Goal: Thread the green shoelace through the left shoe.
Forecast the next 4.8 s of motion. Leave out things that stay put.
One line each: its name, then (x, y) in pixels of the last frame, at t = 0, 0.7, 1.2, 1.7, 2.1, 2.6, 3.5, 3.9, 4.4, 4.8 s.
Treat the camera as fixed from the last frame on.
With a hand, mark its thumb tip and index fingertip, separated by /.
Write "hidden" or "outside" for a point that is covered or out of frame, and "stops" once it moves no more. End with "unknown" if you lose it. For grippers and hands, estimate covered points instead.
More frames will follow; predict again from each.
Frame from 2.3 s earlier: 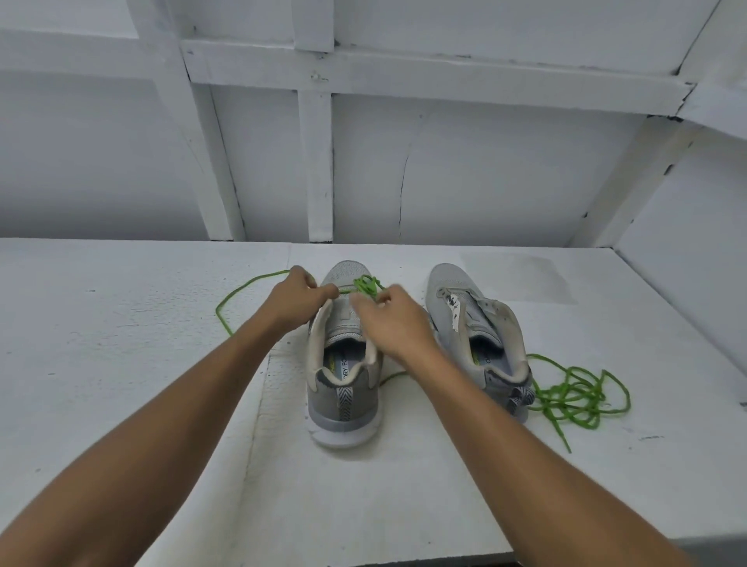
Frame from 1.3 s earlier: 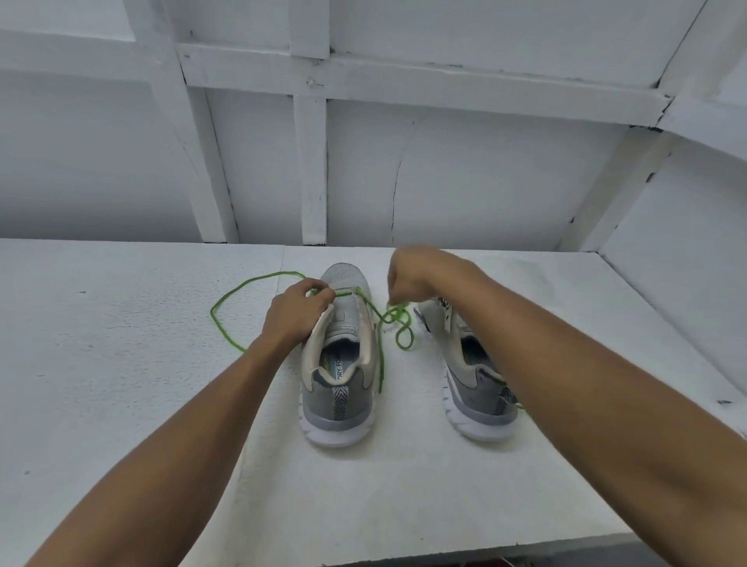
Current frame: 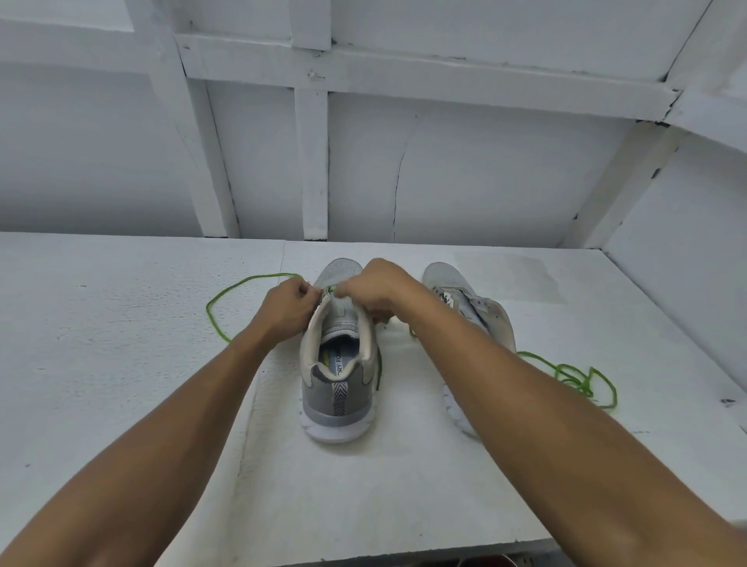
green shoelace: (330, 290) (345, 290) (344, 288) (354, 286) (348, 287) (338, 289) (330, 288) (355, 291) (360, 292) (251, 297)
left hand: (318, 284)/(312, 301) (317, 281)/(315, 271) (318, 287)/(311, 293) (318, 286)/(310, 295) (317, 287)/(309, 294) (316, 287)/(310, 294) (286, 254)/(302, 263) (350, 291)/(349, 291) (352, 295)/(354, 293) (358, 297)/(357, 293)
right hand: (348, 289)/(360, 295) (378, 301)/(366, 296) (364, 284)/(361, 282) (428, 221)/(420, 216) (410, 289)/(400, 286) (356, 300)/(362, 306) (356, 293)/(363, 298) (377, 302)/(369, 302) (377, 305)/(366, 303) (370, 298)/(364, 301)

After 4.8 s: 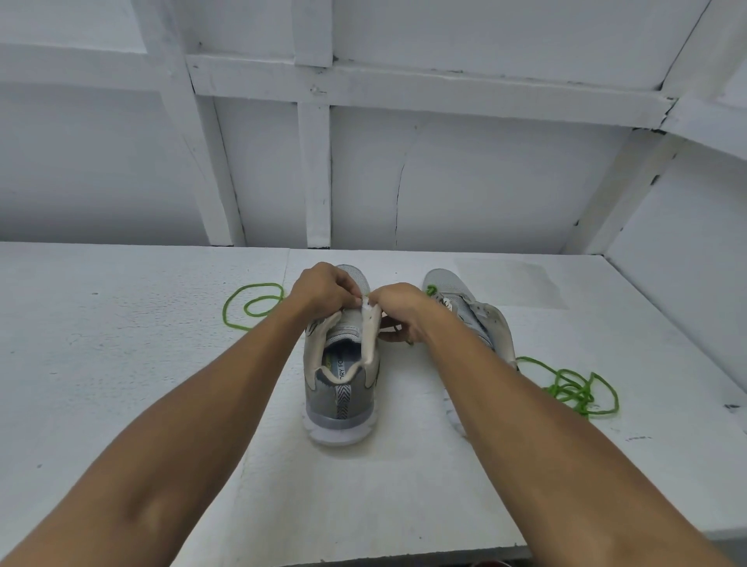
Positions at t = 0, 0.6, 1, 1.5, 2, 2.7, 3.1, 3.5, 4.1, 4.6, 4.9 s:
green shoelace: (254, 303) (367, 290) (349, 294) (371, 294) (387, 282) (392, 331) (392, 298) (376, 295) (404, 310) (394, 330) (392, 328)
left hand: (359, 303)/(358, 299) (340, 299)/(320, 312) (319, 299)/(315, 308) (318, 298)/(311, 310) (316, 301)/(307, 312) (378, 293)/(392, 278) (399, 189)/(413, 167) (397, 203)/(402, 172) (429, 366)/(452, 319) (312, 275)/(312, 284) (334, 289)/(320, 307)
right hand: (371, 304)/(365, 307) (416, 214)/(409, 214) (368, 296)/(365, 292) (366, 274)/(358, 260) (407, 226)/(422, 225) (392, 312)/(396, 316) (390, 246)/(402, 233) (421, 236)/(416, 238) (457, 157)/(448, 158) (389, 207)/(384, 210) (359, 254)/(352, 258)

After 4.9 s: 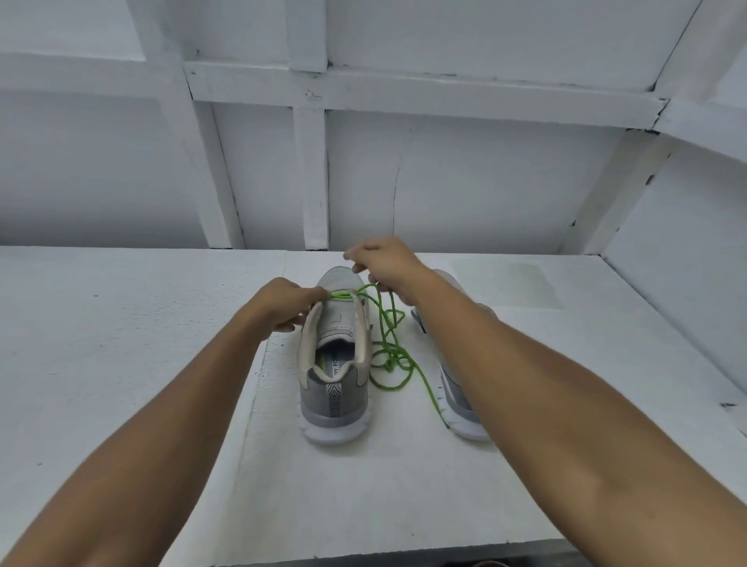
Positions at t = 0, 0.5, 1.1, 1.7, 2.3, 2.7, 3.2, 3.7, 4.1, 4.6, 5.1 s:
green shoelace: (386, 327) (387, 344) (380, 353) (379, 373) (345, 294) (346, 294) (347, 293) (342, 292) (339, 291) (341, 291) (332, 292)
left hand: (329, 290)/(316, 307) (316, 300)/(308, 308) (305, 307)/(318, 305) (316, 292)/(316, 306) (149, 277)/(152, 267) (294, 286)/(285, 294) (229, 262)/(223, 264) (289, 286)/(281, 293) (296, 284)/(300, 269) (325, 292)/(315, 309) (312, 292)/(310, 305)
right hand: (353, 255)/(347, 259) (339, 291)/(339, 293) (331, 301)/(331, 284) (325, 294)/(325, 281) (370, 307)/(368, 325) (371, 310)/(369, 328) (373, 308)/(371, 326) (373, 309)/(372, 327) (375, 309)/(374, 325) (346, 297)/(352, 279) (357, 289)/(353, 282)

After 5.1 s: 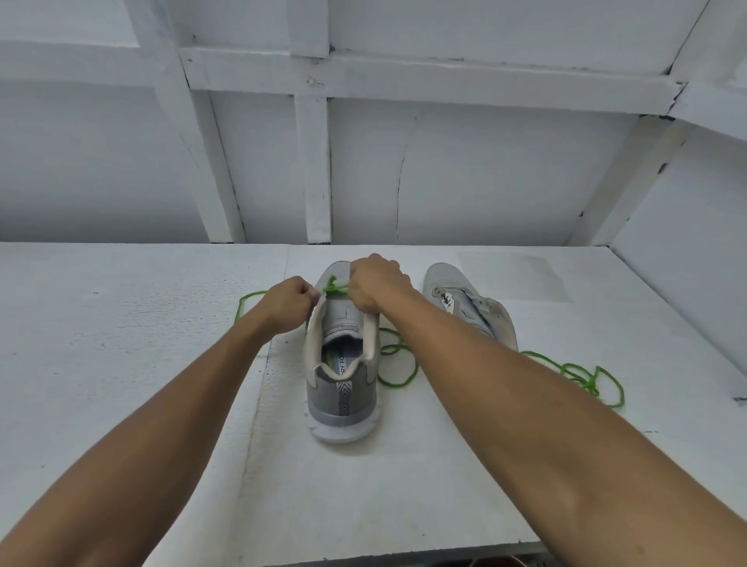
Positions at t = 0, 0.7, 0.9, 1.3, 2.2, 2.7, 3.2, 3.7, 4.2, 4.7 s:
left hand: (316, 287)/(314, 300) (311, 287)/(310, 295) (313, 287)/(309, 296) (311, 288)/(312, 300) (279, 279)/(284, 287) (324, 292)/(325, 289) (301, 291)/(310, 299) (249, 273)/(255, 277) (325, 287)/(326, 285) (313, 285)/(324, 291)
right hand: (362, 284)/(358, 277) (349, 294)/(316, 277) (345, 292)/(340, 288) (361, 272)/(366, 284) (354, 284)/(376, 264) (365, 295)/(369, 298) (387, 308)/(389, 312) stops

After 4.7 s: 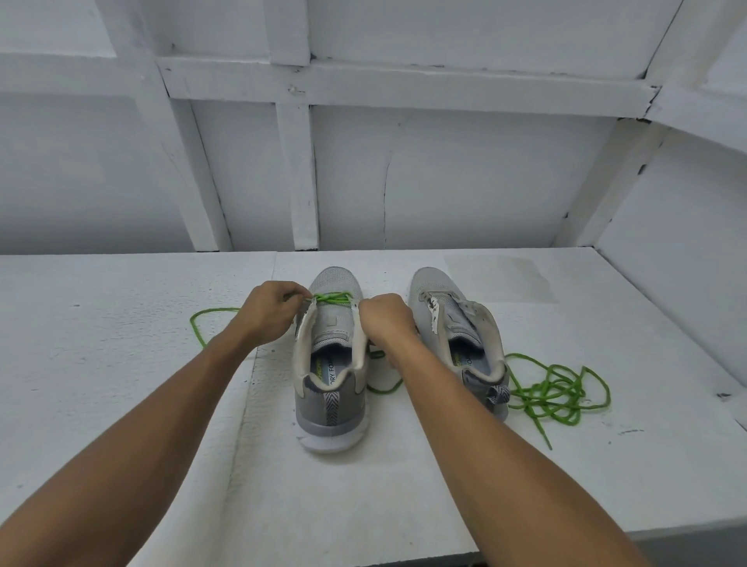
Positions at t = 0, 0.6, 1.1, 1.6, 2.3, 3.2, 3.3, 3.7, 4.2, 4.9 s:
green shoelace: (334, 298) (330, 298) (323, 300) (329, 298) (329, 299) (354, 306) (354, 307) (349, 298) (357, 299) (361, 303)
left hand: (298, 293)/(310, 298) (310, 288)/(311, 301) (311, 296)/(302, 312) (309, 302)/(309, 300) (314, 273)/(321, 270) (348, 310)/(350, 302) (349, 310)/(351, 303) (352, 306)/(345, 293) (330, 308)/(328, 304) (296, 308)/(309, 317)
right hand: (371, 310)/(369, 318) (349, 293)/(341, 292) (331, 300)/(327, 298) (342, 289)/(337, 291) (348, 302)/(351, 308) (369, 314)/(362, 309) (367, 314)/(361, 309) (362, 295)/(355, 307) (386, 260)/(379, 259) (370, 260)/(377, 263)

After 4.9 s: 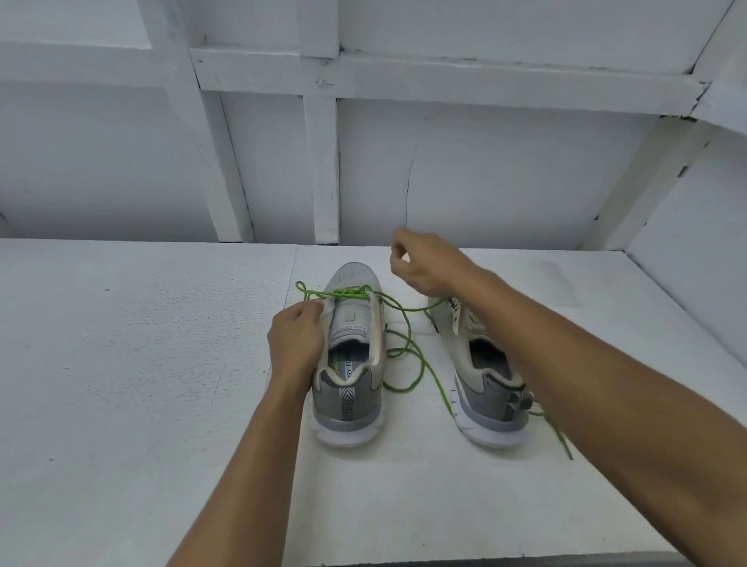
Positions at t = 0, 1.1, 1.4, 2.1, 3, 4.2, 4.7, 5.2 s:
green shoelace: (381, 299) (368, 292) (369, 292) (387, 301) (392, 322) (399, 336) (401, 322) (398, 333)
left hand: (316, 302)/(329, 312) (312, 307)/(328, 312) (311, 307)/(327, 310) (309, 303)/(324, 297) (365, 291)/(362, 293) (383, 286)/(359, 303) (372, 285)/(363, 304) (361, 296)/(363, 298)
right hand: (391, 257)/(398, 260) (375, 285)/(372, 284) (377, 294)/(374, 298) (404, 289)/(401, 298) (380, 286)/(382, 291) (397, 295)/(387, 303) (417, 273)/(417, 275) (379, 295)/(359, 287)

